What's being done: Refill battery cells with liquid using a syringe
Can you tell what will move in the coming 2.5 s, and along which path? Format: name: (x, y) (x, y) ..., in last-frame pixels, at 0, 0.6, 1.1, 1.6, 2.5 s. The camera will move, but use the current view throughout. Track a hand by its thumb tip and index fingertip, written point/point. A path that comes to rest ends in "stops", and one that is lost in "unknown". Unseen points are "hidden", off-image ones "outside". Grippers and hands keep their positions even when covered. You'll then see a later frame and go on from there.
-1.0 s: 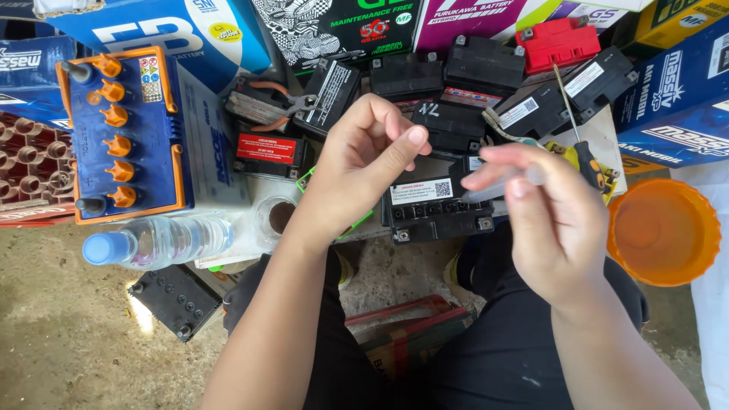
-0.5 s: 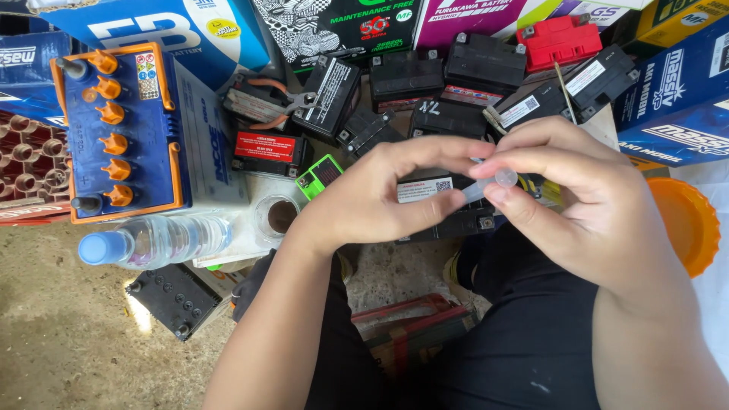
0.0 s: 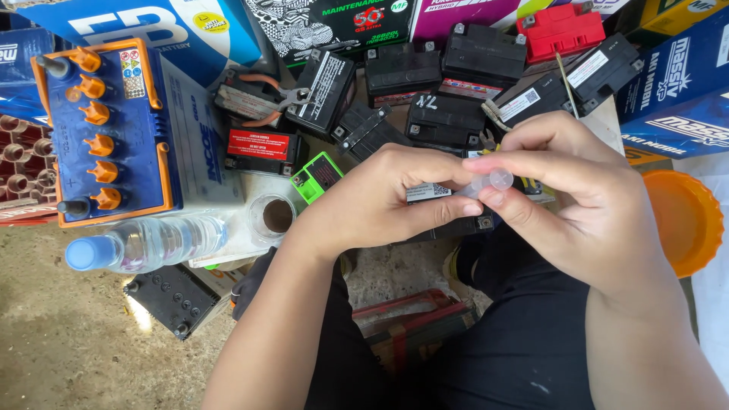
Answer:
clear plastic syringe: (483, 184) (481, 169) (485, 165) (485, 162) (479, 173)
left hand: (470, 214)/(485, 193) (473, 203)/(477, 188) (471, 203)/(481, 176) (473, 202)/(481, 176) (472, 172)/(499, 153)
right hand: (479, 194)/(476, 162) (477, 172)/(481, 150) (484, 155)/(491, 142) (488, 150)/(495, 136) (482, 158)/(491, 144)

